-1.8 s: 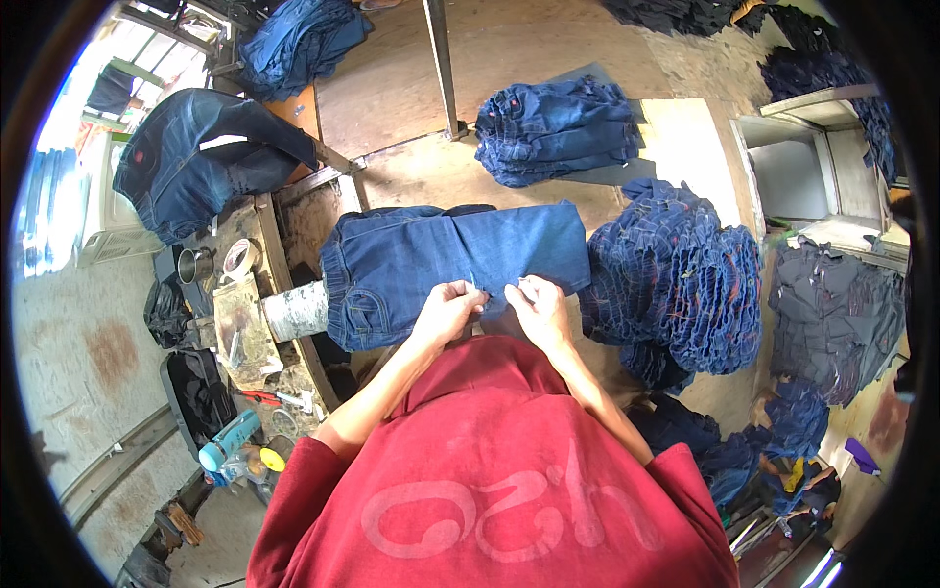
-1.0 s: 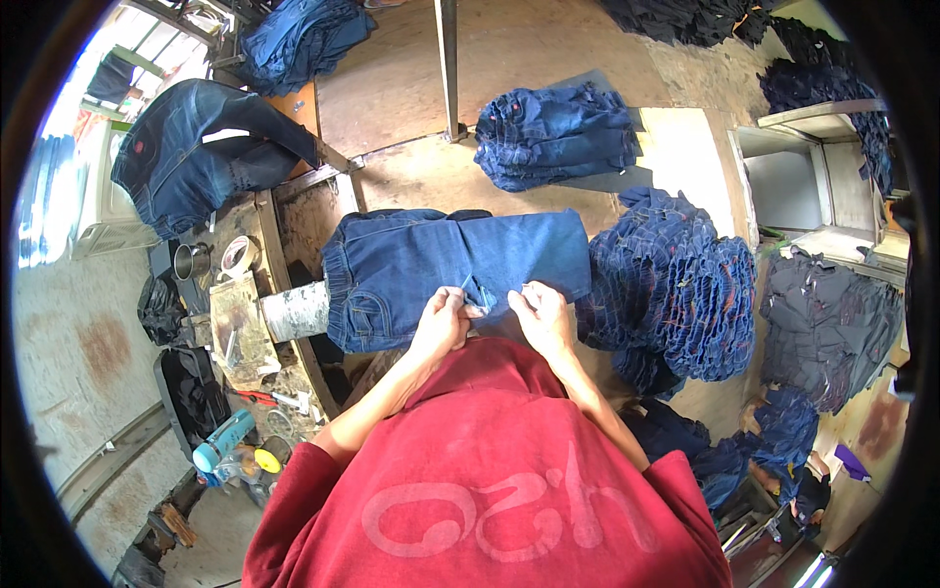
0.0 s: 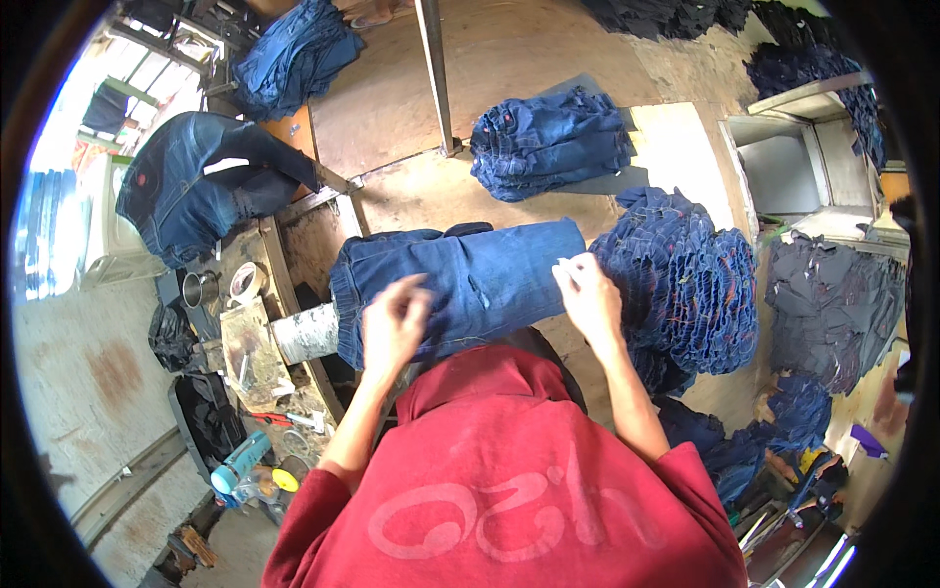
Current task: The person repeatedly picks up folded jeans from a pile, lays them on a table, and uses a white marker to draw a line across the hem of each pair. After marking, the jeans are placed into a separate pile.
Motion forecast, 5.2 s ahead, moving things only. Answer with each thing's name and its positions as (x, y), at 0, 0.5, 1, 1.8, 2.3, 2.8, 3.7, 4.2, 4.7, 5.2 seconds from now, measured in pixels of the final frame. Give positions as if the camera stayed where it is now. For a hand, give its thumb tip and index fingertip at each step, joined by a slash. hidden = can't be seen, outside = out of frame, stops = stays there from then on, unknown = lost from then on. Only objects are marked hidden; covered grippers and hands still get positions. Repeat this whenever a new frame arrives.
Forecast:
blue jeans with elastic waist: (458, 287) (443, 284) (531, 242) (550, 140) stops
blue jeans with red patch: hidden hidden hidden (712, 284) (731, 274) (638, 264) (455, 291) (518, 277) (572, 267) (508, 273)
small white marker: (564, 263) (613, 250) (691, 267) (754, 306) (800, 283) (587, 303) (693, 283) (739, 273) (796, 269) (413, 300)
left hand: (422, 302)/(419, 280) (376, 310)/(336, 310) (588, 194)/(582, 183) (508, 131)/(494, 137) (706, 243)/(693, 259) (548, 205)/(567, 208) (312, 287)/(315, 283) (574, 313)/(585, 268) (606, 318)/(606, 268) (589, 320)/(596, 287)
right hand: (558, 272)/(573, 272) (601, 240)/(602, 249) (674, 261)/(681, 266) (737, 311)/(753, 303) (780, 282)/(799, 273) (572, 312)/(582, 307) (617, 261)/(591, 262) (719, 244)/(726, 252) (775, 231)/(778, 265) (417, 298)/(414, 295)

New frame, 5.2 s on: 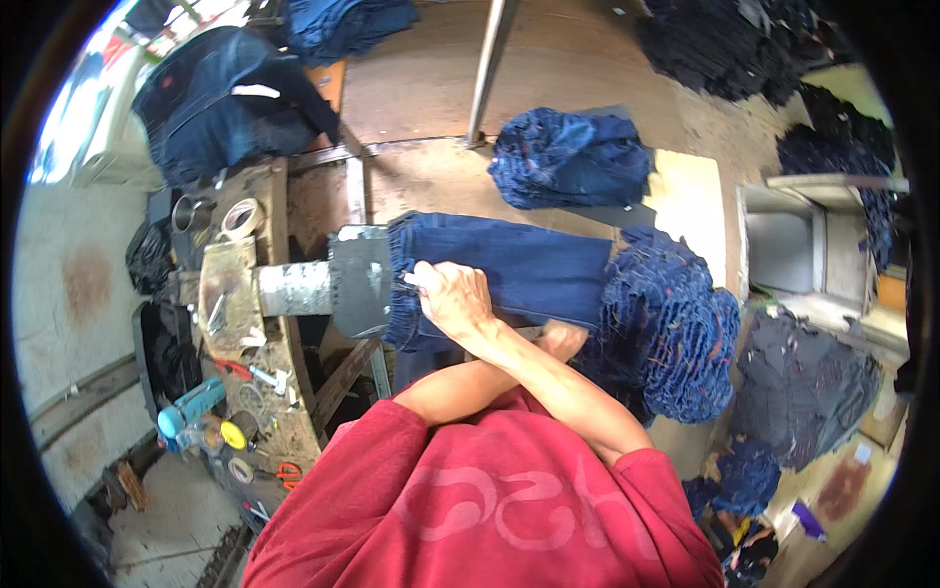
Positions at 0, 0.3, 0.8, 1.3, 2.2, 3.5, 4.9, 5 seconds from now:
blue jeans with red patch: (507, 276) (560, 288) (453, 284) (441, 297) (450, 299) (455, 303) stops
small white marker: (416, 279) (775, 296) (687, 309) (519, 283) (511, 302) (515, 280) (518, 274) (519, 268)
left hand: (577, 342)/(592, 311) (576, 329)/(584, 292) (415, 277)/(387, 208) (506, 258)/(469, 245) (518, 235)/(499, 222) (521, 234)/(498, 225) (520, 238)/(492, 227) (518, 239)/(491, 228)
right hand: (420, 278)/(417, 274) (726, 260)/(739, 292) (677, 307)/(679, 309) (519, 294)/(525, 281) (510, 306)/(513, 292) (513, 285)/(513, 284) (519, 276)/(520, 289) (519, 275)/(520, 284)

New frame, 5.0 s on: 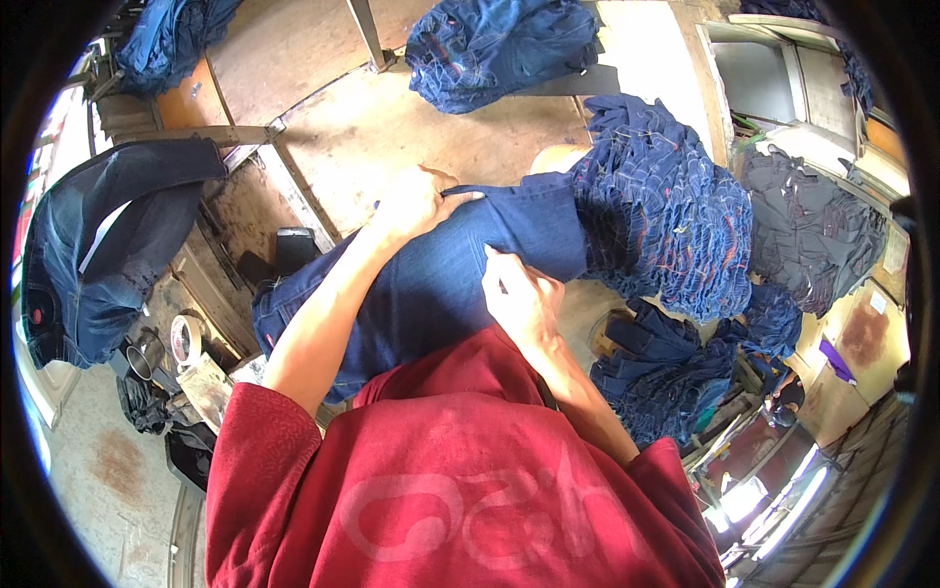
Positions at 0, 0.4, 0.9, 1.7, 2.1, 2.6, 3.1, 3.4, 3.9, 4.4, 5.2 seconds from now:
blue jeans with red patch: (433, 279) (433, 278) (427, 284) (390, 294) (385, 294) (385, 299) (420, 287) (394, 294) (390, 289) (389, 287) (396, 285)
small white marker: (489, 251) (491, 249) (549, 257) (348, 315) (340, 304) (563, 266) (643, 233) (557, 241) (352, 296) stops
left hand: (475, 201)/(438, 198) (478, 202)/(449, 192) (430, 216)/(420, 198) (344, 285)/(345, 265) (342, 274)/(344, 260) (344, 277)/(346, 260) (354, 277)/(355, 263) (355, 266)/(357, 252) stops
right hand: (492, 260)/(497, 272) (493, 259)/(497, 266) (549, 264)/(551, 252) (355, 324)/(357, 330) (346, 313)/(347, 322) (548, 262)/(573, 255) (622, 217)/(624, 225) (540, 249)/(556, 246) (357, 309)/(355, 306) (357, 307)/(357, 313) (363, 307)/(364, 315)

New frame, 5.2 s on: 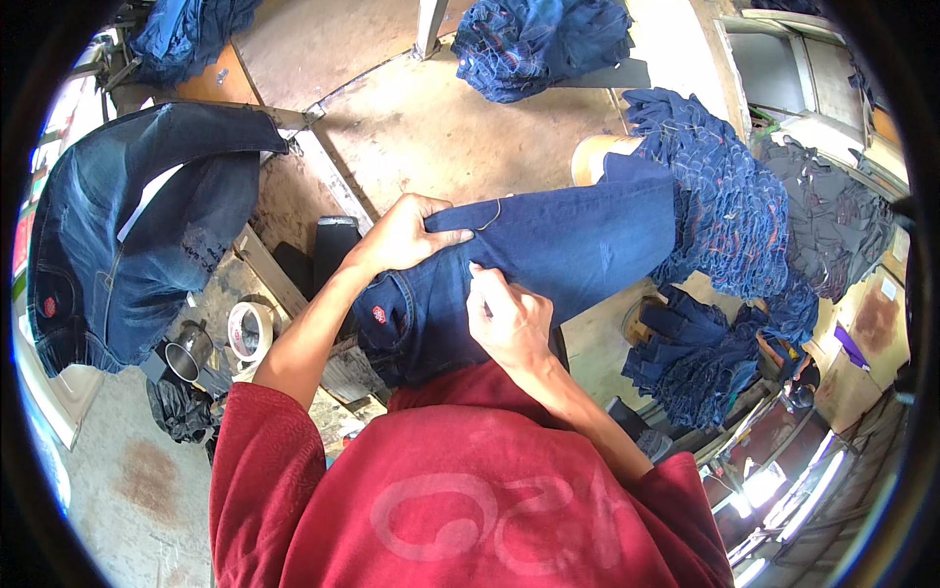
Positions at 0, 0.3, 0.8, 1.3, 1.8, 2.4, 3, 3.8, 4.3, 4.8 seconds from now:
blue jeans with red patch: (508, 262) (509, 260) (510, 261) (511, 262) (514, 260) (512, 260) (513, 258) (513, 256) (514, 269) (521, 280)
small white marker: (474, 269) (478, 272) (478, 287) (478, 288) (483, 289) (484, 294) (488, 289) (478, 269) (575, 280) (593, 309)
left hand: (467, 236)/(466, 230) (467, 236)/(465, 230) (465, 233)/(465, 225) (465, 231)/(464, 222) (465, 231)/(463, 225) (464, 231)/(463, 226) (463, 230)/(465, 224) (464, 230)/(463, 224) (396, 274)/(331, 258) (398, 370)/(404, 344)
right hand: (480, 284)/(483, 291) (480, 284)/(487, 298) (486, 304)/(485, 304) (487, 303)/(487, 305) (483, 307)/(483, 295) (486, 306)/(486, 294) (491, 303)/(491, 300) (481, 286)/(483, 284) (572, 295)/(568, 280) (591, 316)/(587, 308)

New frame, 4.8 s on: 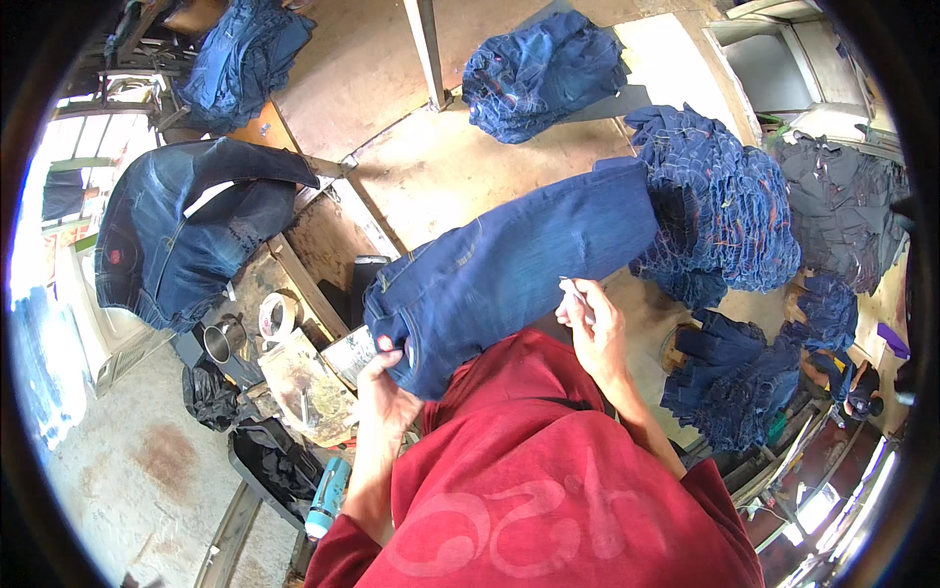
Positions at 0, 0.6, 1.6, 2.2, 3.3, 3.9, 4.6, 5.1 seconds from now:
small white marker: (571, 290) (544, 292) (558, 309) (551, 314) (515, 337) (499, 350) (509, 339) (520, 320)
left hand: (394, 349)/(403, 332) (466, 342)/(452, 308) (482, 369)/(485, 328) (474, 374)/(476, 336) (460, 351)/(455, 320) (466, 360)/(460, 325) (462, 372)/(459, 330) (460, 372)/(454, 331)
right hand: (569, 295)/(566, 291) (523, 283)/(528, 297) (532, 302)/(538, 321) (524, 308)/(540, 327) (518, 340)/(521, 338) (500, 341)/(508, 341) (510, 336)/(519, 337) (525, 321)/(533, 323)

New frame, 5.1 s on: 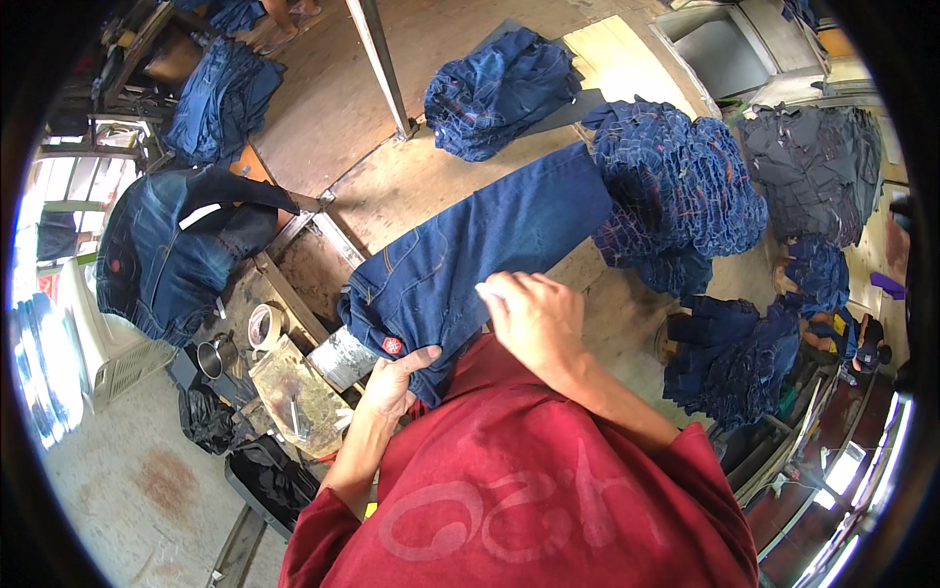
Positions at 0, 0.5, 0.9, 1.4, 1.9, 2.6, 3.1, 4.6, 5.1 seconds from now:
blue jeans with red patch: (470, 257) (471, 258) (473, 256) (491, 232) (501, 230) (520, 223) (517, 226) (526, 217) (526, 219)
small white marker: (483, 290) (478, 316) (478, 316) (582, 189) (579, 194) (579, 227) (550, 251) (565, 258) (568, 260)
left hand: (436, 354)/(428, 319) (430, 367)/(429, 327) (423, 364)/(423, 324) (495, 261)/(477, 254) (468, 218)/(449, 221) (533, 262)/(519, 248) (522, 271)/(510, 256) (536, 261)/(527, 251) (528, 270)/(529, 262)
right hand: (488, 290)/(496, 291) (480, 316)/(490, 317) (481, 313)/(489, 314) (574, 184)/(573, 196) (572, 188)/(569, 199) (558, 233)/(571, 239) (536, 255)/(538, 264) (558, 258)/(562, 265) (557, 258)/(565, 263)

